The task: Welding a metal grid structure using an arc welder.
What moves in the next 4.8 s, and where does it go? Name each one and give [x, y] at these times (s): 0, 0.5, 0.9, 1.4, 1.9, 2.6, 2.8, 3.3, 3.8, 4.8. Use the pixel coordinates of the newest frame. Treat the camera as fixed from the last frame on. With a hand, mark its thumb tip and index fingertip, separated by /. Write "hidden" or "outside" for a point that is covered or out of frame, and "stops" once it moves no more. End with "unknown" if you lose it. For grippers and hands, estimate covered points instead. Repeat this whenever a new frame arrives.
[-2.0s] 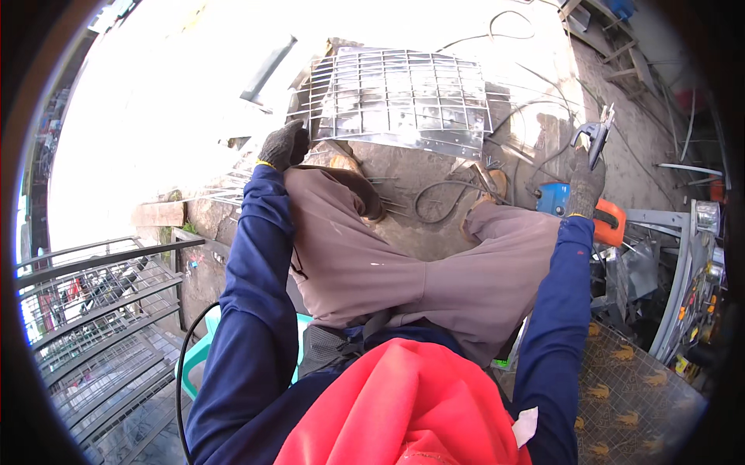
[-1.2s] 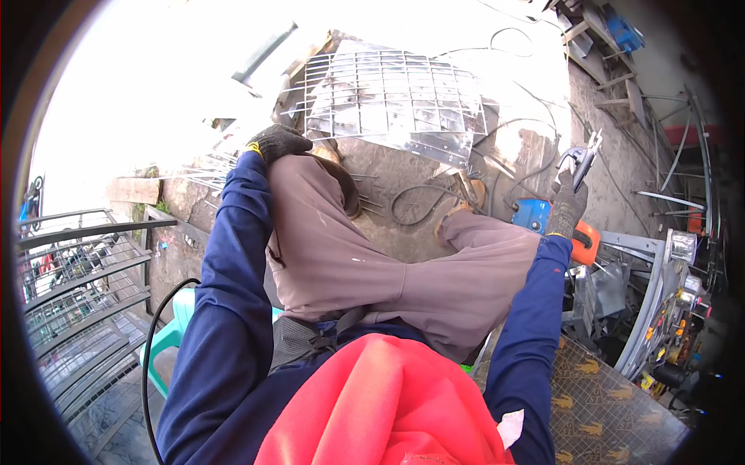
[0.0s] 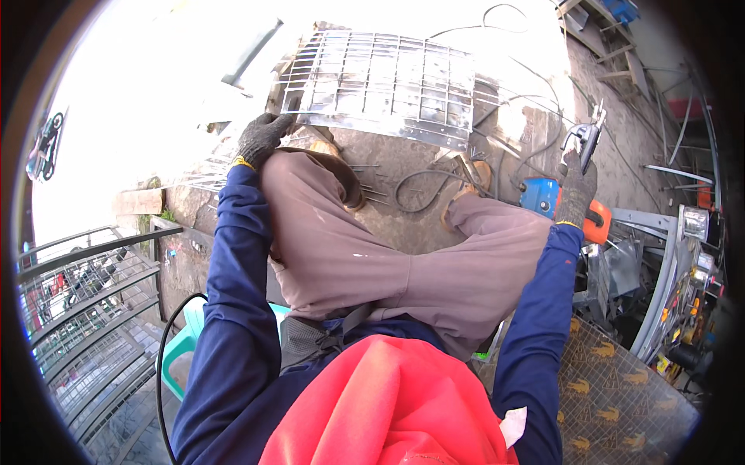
welding electrode holder: [591, 135] [592, 137] [592, 139] [639, 213] [635, 195] [627, 178] [627, 178] [628, 183] [624, 173] [617, 188]
thin metal rod: hidden hidden hidden hidden hidden hidden hidden hidden [258, 197] [399, 94]
left hand: [291, 115]/[285, 129] [293, 114]/[290, 119] [272, 120]/[278, 121] [332, 219]/[328, 220] [308, 220]/[307, 227] [305, 210]/[305, 220] [307, 210]/[305, 219] [307, 213]/[307, 222] [310, 209]/[311, 209] [281, 95]/[292, 87]
right hand: [571, 151]/[572, 158] [571, 152]/[572, 158] [574, 152]/[575, 157] [615, 206]/[617, 214] [617, 197]/[611, 207] [594, 172]/[591, 182] [599, 174]/[595, 185] [606, 176]/[602, 187] [607, 179]/[603, 190] [594, 193]/[590, 201]

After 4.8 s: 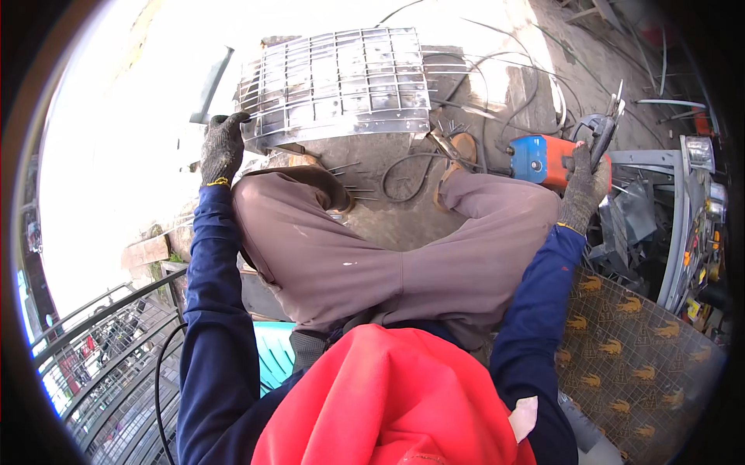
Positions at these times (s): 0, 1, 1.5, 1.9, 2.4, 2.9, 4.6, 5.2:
welding electrode holder: [607, 130] [607, 136] [605, 133] [603, 131] [587, 123] [586, 124] [560, 111] [530, 140]
thin metal rod: [352, 90] [345, 93] [351, 92] [346, 92] [343, 94] [344, 95] [336, 103] [343, 103]
left hand: [236, 126]/[246, 115] [365, 127]/[352, 99] [366, 128]/[352, 96] [366, 126]/[351, 95] [367, 126]/[352, 95] [366, 126]/[353, 96] [232, 129]/[228, 140] [239, 123]/[239, 131]
right hand: [582, 141]/[581, 151] [582, 145]/[584, 154] [582, 146]/[581, 154] [579, 148]/[579, 153] [568, 147]/[571, 151] [567, 149]/[571, 153] [549, 137]/[560, 136] [529, 165]/[551, 146]

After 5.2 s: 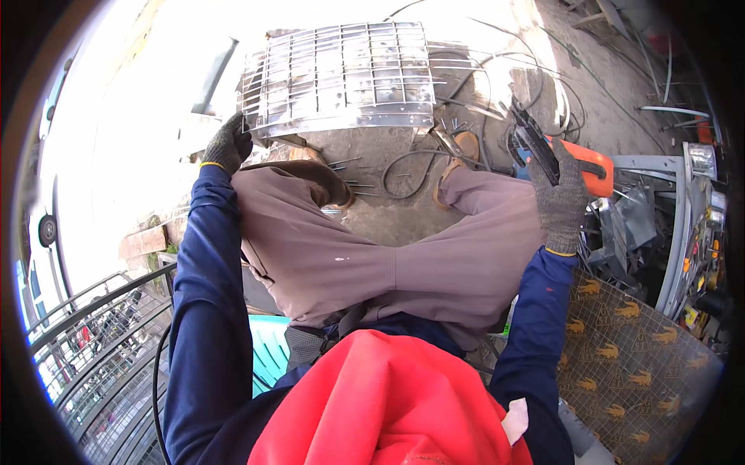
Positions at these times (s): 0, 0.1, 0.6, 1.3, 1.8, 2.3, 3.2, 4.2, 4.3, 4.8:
welding electrode holder: [532, 137] [531, 137] [501, 139] [488, 137] [490, 136] [489, 135] hidden [487, 134] stops
left hand: [238, 114]/[238, 121] [238, 114]/[239, 121] [235, 115]/[239, 118] [232, 116]/[236, 118] [238, 118]/[240, 117] [235, 131]/[236, 118] [236, 125]/[235, 126] [237, 135]/[235, 114] [239, 134]/[236, 114] [239, 128]/[239, 124]
right hand: [530, 162]/[552, 144] [531, 161]/[552, 144] [516, 168]/[531, 142] [511, 163]/[519, 141] stops

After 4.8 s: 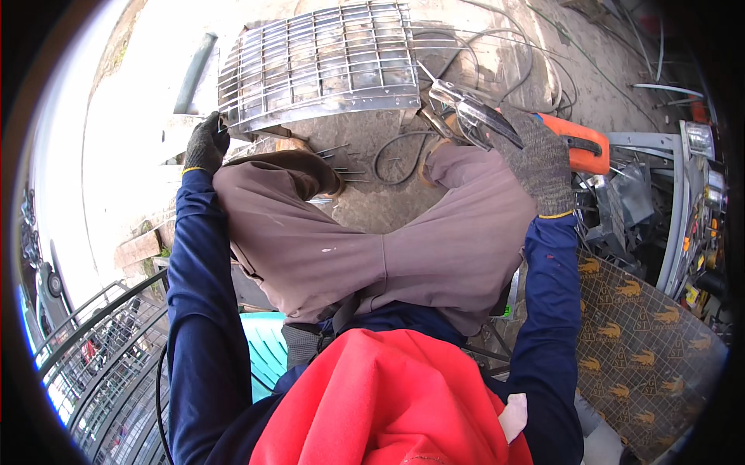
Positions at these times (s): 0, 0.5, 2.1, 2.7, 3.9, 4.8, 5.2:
welding electrode holder: [474, 110] [473, 111] [489, 70] [494, 79] [493, 79] [494, 80] [475, 112]
left hand: [223, 124]/[223, 120] [213, 117]/[215, 120] [213, 115]/[212, 114] [211, 113]/[211, 116] [213, 127]/[211, 116] [208, 119]/[212, 116] [210, 115]/[210, 117]
right hand: [498, 138]/[505, 110] [495, 137]/[503, 110] [507, 100]/[508, 96] [507, 99]/[503, 105] [501, 96]/[497, 105] [506, 106]/[509, 103] [496, 136]/[506, 113]

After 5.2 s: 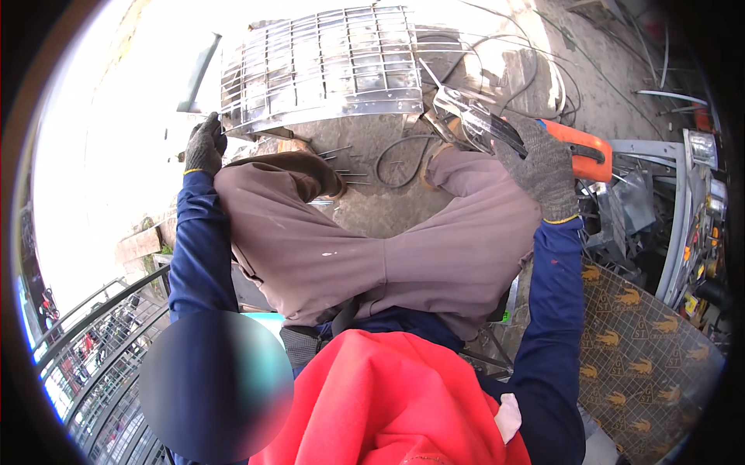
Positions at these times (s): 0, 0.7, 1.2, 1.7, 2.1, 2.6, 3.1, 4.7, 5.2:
welding electrode holder: [478, 119] [470, 117] [468, 117] [468, 117] [467, 117] [468, 114] [468, 116] hidden [462, 114]

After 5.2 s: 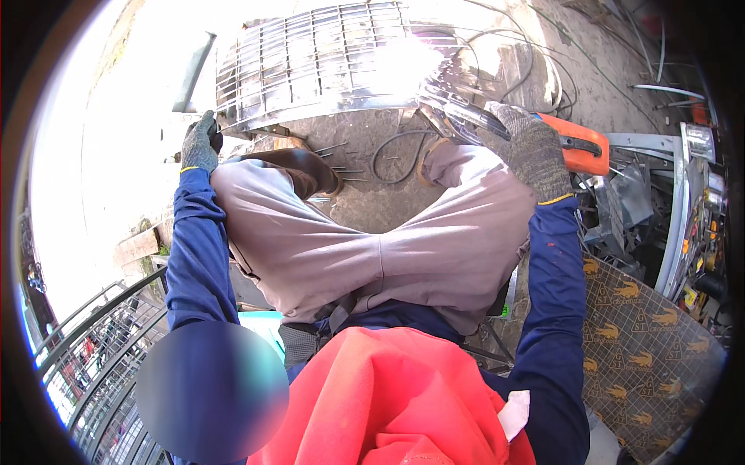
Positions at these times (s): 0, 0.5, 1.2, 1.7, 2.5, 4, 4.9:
welding electrode holder: [462, 109] [473, 109] [468, 108] [468, 108] [476, 94] [450, 113] [447, 114]
left hand: [214, 117]/[213, 114] [216, 114]/[217, 114] [217, 115]/[222, 113] [220, 109]/[222, 114] [220, 118]/[223, 123] stops
right hand: [488, 136]/[495, 107] [490, 135]/[498, 106] [490, 133]/[498, 107] [491, 133]/[501, 110] [495, 120]/[506, 98] [481, 134]/[481, 102] [477, 134]/[477, 104]

